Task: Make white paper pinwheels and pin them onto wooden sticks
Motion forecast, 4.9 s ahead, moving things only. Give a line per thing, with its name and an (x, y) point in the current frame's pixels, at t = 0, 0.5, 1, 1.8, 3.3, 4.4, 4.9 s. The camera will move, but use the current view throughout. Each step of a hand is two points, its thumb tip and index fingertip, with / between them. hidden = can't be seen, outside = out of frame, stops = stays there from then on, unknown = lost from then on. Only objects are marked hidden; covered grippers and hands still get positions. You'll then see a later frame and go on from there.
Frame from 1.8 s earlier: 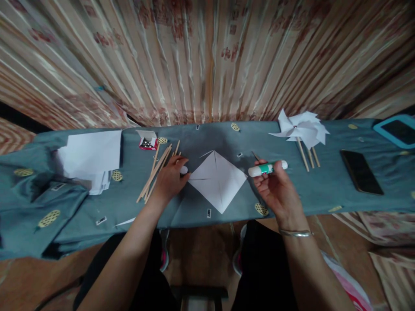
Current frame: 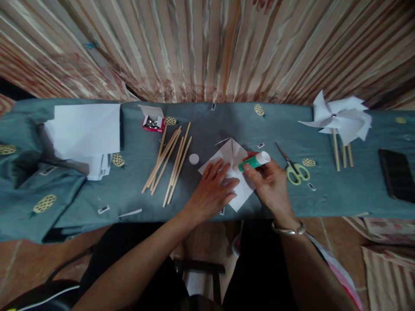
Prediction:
green and white glue stick: (253, 162) (248, 163) (252, 164) (248, 163) (244, 169) (247, 171) (269, 160)
right hand: (243, 166)/(246, 157) (237, 169)/(243, 166) (242, 168)/(245, 166) (237, 168)/(242, 166) (235, 175)/(238, 171) (238, 177)/(240, 169) (257, 162)/(257, 160)

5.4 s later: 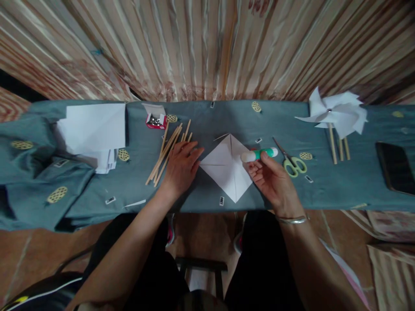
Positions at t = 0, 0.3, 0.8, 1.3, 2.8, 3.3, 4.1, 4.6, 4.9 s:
green and white glue stick: (260, 155) (256, 159) (240, 166) (237, 169) (146, 153) stops
white glue stick cap: (197, 153) (198, 153) (209, 167) (211, 169) (131, 163) stops
left hand: (198, 159)/(205, 149) (200, 158)/(202, 148) (214, 174)/(211, 161) (214, 176)/(212, 163) (141, 162)/(139, 155) (215, 195)/(222, 187) (222, 189)/(226, 184) (223, 187)/(226, 183) (226, 185)/(231, 174)
right hand: (259, 153)/(258, 156) (253, 161)/(253, 161) (238, 169)/(237, 162) (234, 174)/(236, 165) (247, 177)/(241, 171) (251, 186)/(240, 175) (249, 185)/(240, 175) (236, 184)/(233, 182) (235, 177)/(234, 179)

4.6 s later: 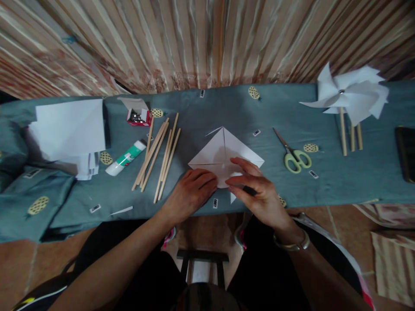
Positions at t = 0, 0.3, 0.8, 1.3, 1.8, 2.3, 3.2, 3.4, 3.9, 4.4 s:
white paper square with diagonal cuts: (226, 162) (226, 160) (226, 158) (226, 158) (226, 158) (226, 159) (227, 162) (228, 162) (225, 175) (224, 177)
left hand: (216, 189)/(219, 185) (219, 188)/(224, 175) (217, 185)/(223, 180) (218, 184)/(223, 180) (218, 182)/(224, 179) (218, 182)/(223, 178) (218, 183)/(223, 178) (218, 183)/(223, 179) (198, 173)/(211, 170) (225, 204)/(226, 199)
right hand: (230, 187)/(226, 184) (229, 177)/(228, 180) (228, 174)/(228, 176) (229, 174)/(228, 175) (229, 173)/(228, 175) (234, 172)/(225, 167) (240, 169)/(230, 158) (248, 158)/(246, 140) (247, 175)/(247, 164) (249, 182)/(243, 170)

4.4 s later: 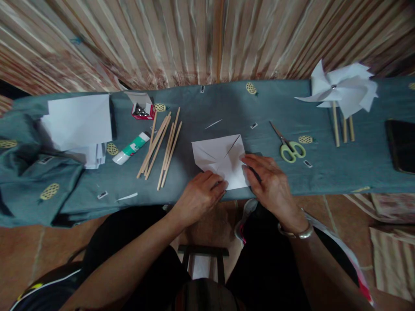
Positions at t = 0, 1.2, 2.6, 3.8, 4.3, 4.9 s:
left hand: (224, 190)/(225, 186) (214, 189)/(218, 185) (218, 190)/(224, 183) (216, 189)/(222, 182) (218, 187)/(221, 183) (219, 186)/(222, 182)
right hand: (246, 169)/(241, 159) (238, 181)/(233, 180) (223, 167)/(221, 167) (225, 168)/(214, 164) (221, 174)/(208, 161) (240, 144)/(233, 130)

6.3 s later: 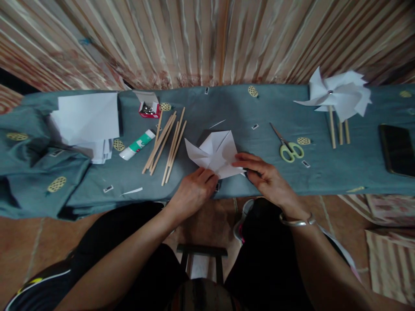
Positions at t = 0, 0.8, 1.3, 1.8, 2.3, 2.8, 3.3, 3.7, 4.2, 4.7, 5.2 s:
left hand: (214, 183)/(215, 182) (214, 190)/(221, 181) (214, 191)/(222, 182) (215, 192)/(221, 183) (215, 192)/(220, 183) (214, 192)/(218, 183) (214, 191)/(217, 183) (213, 192)/(217, 183) (213, 191)/(217, 184) (213, 189)/(217, 184) (215, 186)/(219, 177)
right hand: (247, 173)/(231, 166) (227, 173)/(225, 172) (222, 168)/(220, 169) (222, 167)/(220, 168) (219, 165)/(217, 166) (219, 164)/(217, 165) (219, 164)/(216, 164) (218, 164)/(216, 164) (219, 168)/(210, 164) (219, 174)/(205, 166) (237, 161)/(225, 145)

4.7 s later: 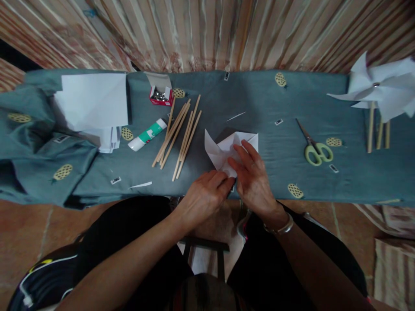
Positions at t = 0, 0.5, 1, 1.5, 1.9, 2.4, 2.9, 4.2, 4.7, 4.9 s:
white paper square with diagonal cuts: (228, 155) (233, 156) (236, 157) (242, 165) (244, 162) (243, 161) (242, 161) (240, 162) stops
left hand: (228, 188)/(232, 183) (230, 185)/(235, 176) (221, 177)/(228, 172) (223, 163)/(233, 158) (241, 196)/(243, 189) (243, 193)/(242, 187) (241, 191)/(241, 188) (235, 192)/(238, 186) stops
right hand: (235, 172)/(220, 162) (258, 159)/(246, 140) (263, 145)/(259, 134) (268, 179)/(267, 177) (277, 179)/(260, 166) (275, 181)/(255, 169) (274, 188)/(258, 179) (250, 172)/(245, 172) (246, 169)/(241, 168) (245, 169)/(240, 168)

